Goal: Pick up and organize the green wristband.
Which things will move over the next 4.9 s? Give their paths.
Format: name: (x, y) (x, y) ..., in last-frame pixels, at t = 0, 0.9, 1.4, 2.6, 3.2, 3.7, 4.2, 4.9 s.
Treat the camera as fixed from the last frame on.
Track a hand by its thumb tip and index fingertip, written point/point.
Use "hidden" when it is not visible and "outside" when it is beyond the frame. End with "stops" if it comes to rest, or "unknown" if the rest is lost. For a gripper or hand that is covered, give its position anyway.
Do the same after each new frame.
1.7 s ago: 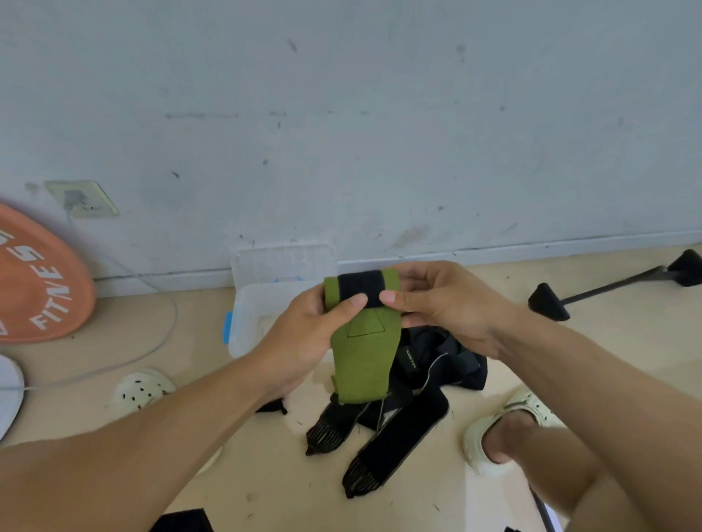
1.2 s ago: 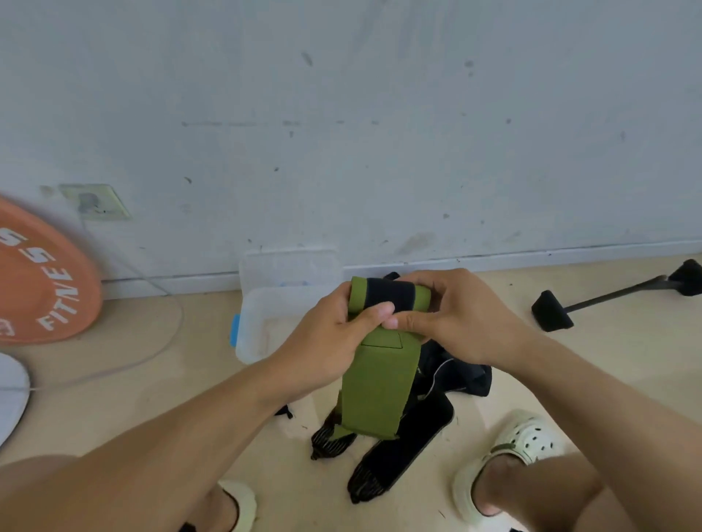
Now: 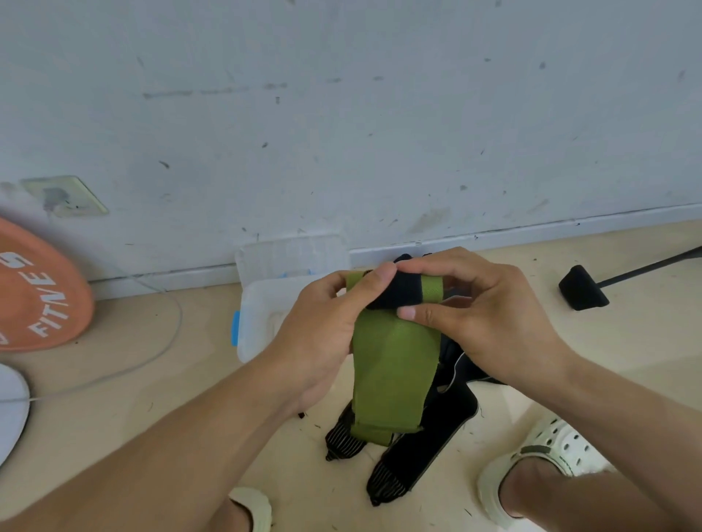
green wristband: (395, 342) (394, 331) (397, 339) (405, 348) (399, 340) (409, 346) (403, 342) (413, 333)
left hand: (392, 272)/(394, 284) (408, 290)/(407, 285) (400, 265)/(412, 277) (405, 295)/(401, 277) (393, 292)/(394, 270) (414, 317)/(401, 274) (398, 296)/(397, 276) (409, 286)/(412, 283)
right hand: (402, 312)/(399, 266) (411, 312)/(406, 263) (408, 311)/(411, 262) (415, 314)/(417, 255) (433, 301)/(412, 257) (434, 302)/(413, 270) (424, 325)/(419, 260) (443, 305)/(425, 260)

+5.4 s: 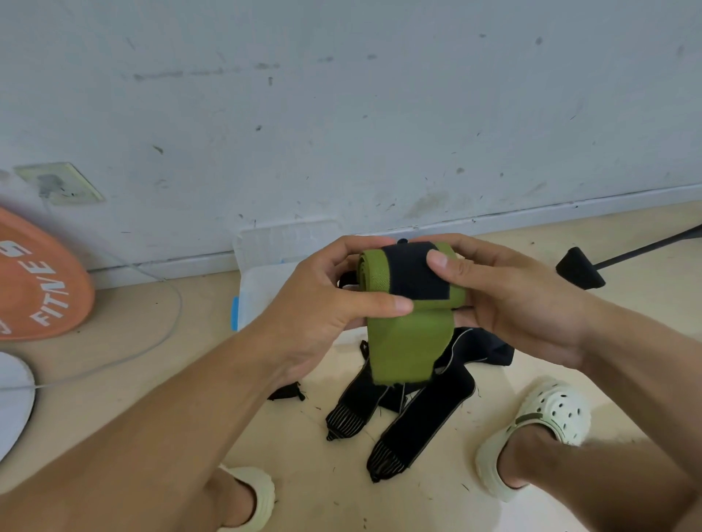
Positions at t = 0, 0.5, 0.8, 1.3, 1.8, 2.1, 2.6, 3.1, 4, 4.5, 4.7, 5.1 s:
green wristband: (410, 298) (417, 281) (412, 307) (418, 300) (415, 297) (414, 273) (412, 274) (404, 310) (371, 311) (375, 314) (395, 309) (409, 292)
left hand: (406, 315)/(398, 250) (405, 272)/(417, 273) (396, 261)/(409, 267) (409, 295)/(398, 260) (404, 279)/(403, 256) (404, 290)/(395, 245) (398, 299)/(390, 254) (369, 262)/(388, 277) (343, 275)/(356, 308) (336, 303)/(360, 302) (361, 271)/(384, 286) (424, 306)/(397, 282)
right hand: (434, 262)/(403, 257) (442, 278)/(429, 217) (422, 300)/(414, 223) (438, 258)/(415, 245) (437, 257)/(418, 227) (428, 274)/(414, 241) (439, 251)/(413, 248) (378, 316)/(391, 270) (369, 279)/(374, 307) (367, 273)/(386, 306) (369, 269)/(403, 267) (374, 323)/(399, 260)

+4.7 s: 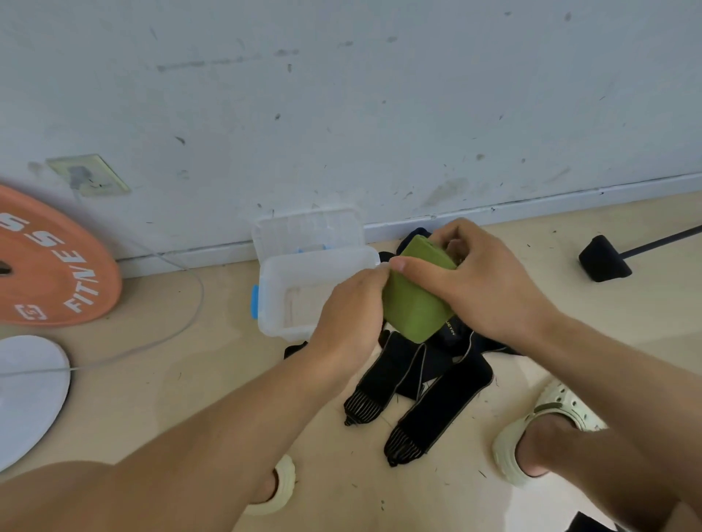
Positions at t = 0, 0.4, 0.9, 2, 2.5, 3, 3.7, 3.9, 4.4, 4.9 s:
green wristband: (418, 294) (436, 277) (407, 294) (403, 292) (400, 292) (384, 301) (376, 339) (369, 343) (317, 324) (327, 344)
left hand: (384, 257)/(406, 272) (450, 290)/(419, 268) (433, 303)/(417, 271) (406, 266)/(414, 278) (448, 297)/(411, 269) (413, 258)/(386, 272) (385, 285)/(385, 318) (344, 301)/(342, 293) (337, 367)/(321, 287) (335, 390)/(323, 309)
right hand: (393, 254)/(426, 253) (399, 307)/(424, 245) (449, 298)/(428, 263) (423, 313)/(415, 269) (397, 334)/(423, 244) (381, 339)/(377, 307) (368, 343)/(389, 295) (361, 349)/(381, 308) (330, 318)/(330, 288) (329, 341)/(333, 336)

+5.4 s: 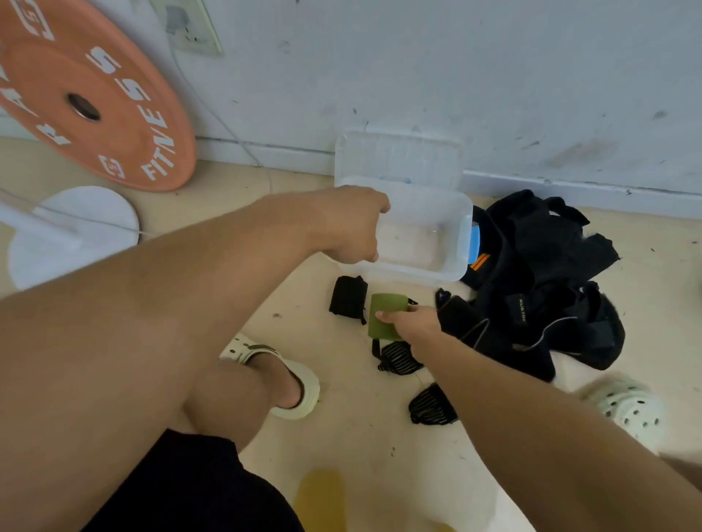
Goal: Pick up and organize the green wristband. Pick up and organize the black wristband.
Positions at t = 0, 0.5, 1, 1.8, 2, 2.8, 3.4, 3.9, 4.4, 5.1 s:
green wristband: (387, 315) (378, 298) (386, 309) stops
black wristband with grey edging: (404, 356) (404, 356) (404, 356) (445, 342) (477, 312) (472, 323) (528, 297) (534, 286) (572, 277) (614, 329)
black wristband with grey edging: (434, 404) (434, 404) (434, 404) (434, 404) (434, 404) (434, 404) (478, 388) (524, 366) (672, 268) (599, 213)
left hand: (379, 246)/(384, 193) (366, 248)/(374, 226) (420, 259)/(424, 237) (456, 291)/(462, 248) (465, 297)/(474, 246) (473, 268)/(470, 275) (488, 263)/(496, 264) (486, 257)/(502, 245) (501, 231)/(534, 202) (558, 225)/(611, 187)
right hand: (376, 311)/(401, 309) (371, 301)/(390, 300) (400, 296)/(405, 293) (477, 329)/(468, 329) (502, 295)/(486, 294) (532, 304)/(533, 296) (524, 348)/(532, 360) (560, 337)/(570, 313) (701, 261)/(656, 207) (614, 214)/(630, 184)

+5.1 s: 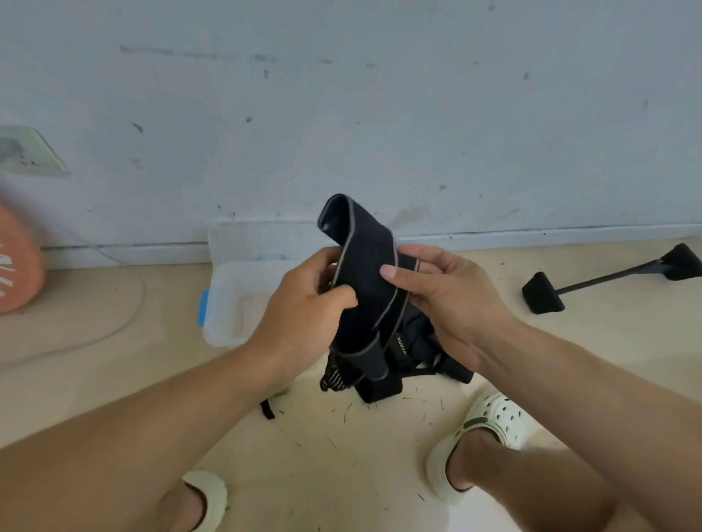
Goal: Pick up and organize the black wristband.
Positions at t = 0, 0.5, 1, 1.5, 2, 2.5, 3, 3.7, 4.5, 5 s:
black wristband with grey edging: (342, 367) (354, 362) (366, 356) (380, 350) (356, 261) (354, 288) (329, 268) (373, 320) (361, 327) (409, 371)
black wristband with grey edging: (365, 280) (342, 303) (353, 315) (348, 302) (363, 296) (380, 333) (373, 329) (399, 227) (331, 264) (348, 290)
left hand: (353, 289)/(374, 259) (344, 251)/(339, 237) (365, 280)/(363, 262) (353, 287)/(361, 276) (342, 302)/(348, 239) (339, 257)/(349, 285) (322, 251)/(323, 220) (370, 294)/(377, 280) (316, 236)/(315, 233) (345, 242)/(318, 199)
right hand: (386, 275)/(395, 252) (368, 278)/(376, 286) (382, 281)/(384, 277) (378, 290)/(377, 279) (361, 329)/(371, 287) (376, 316)/(389, 314) (382, 318)/(399, 317) (401, 244)/(395, 249) (393, 264)/(395, 267) (380, 263)/(383, 283)

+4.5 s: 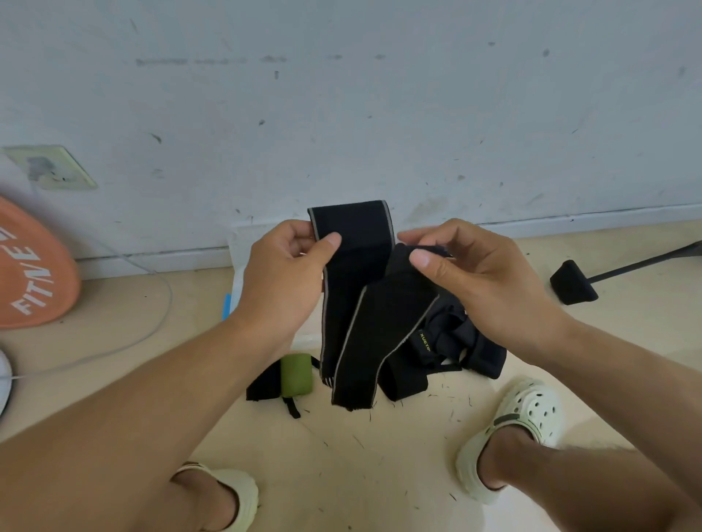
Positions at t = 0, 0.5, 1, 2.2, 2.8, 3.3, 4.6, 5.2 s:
black wristband with grey edging: (384, 324) (436, 367) (420, 401) (418, 392) (420, 351) (392, 320) (368, 333) (379, 336)
black wristband with grey edging: (351, 258) (370, 284) (366, 285) (374, 292) (355, 288) (366, 271) (376, 251) (380, 258)
left hand: (333, 232)/(332, 230) (364, 237)/(334, 195) (346, 235)/(318, 202) (379, 290)/(342, 226) (334, 260)/(333, 220) (401, 277)/(397, 277) (357, 258)/(356, 211) (356, 249)/(359, 212)
right hand: (415, 257)/(416, 260) (401, 257)/(404, 277) (385, 285)/(385, 301) (401, 264)/(390, 278) (405, 249)/(404, 235) (397, 229)/(407, 217) (388, 271)/(399, 268) (391, 268)/(402, 266)

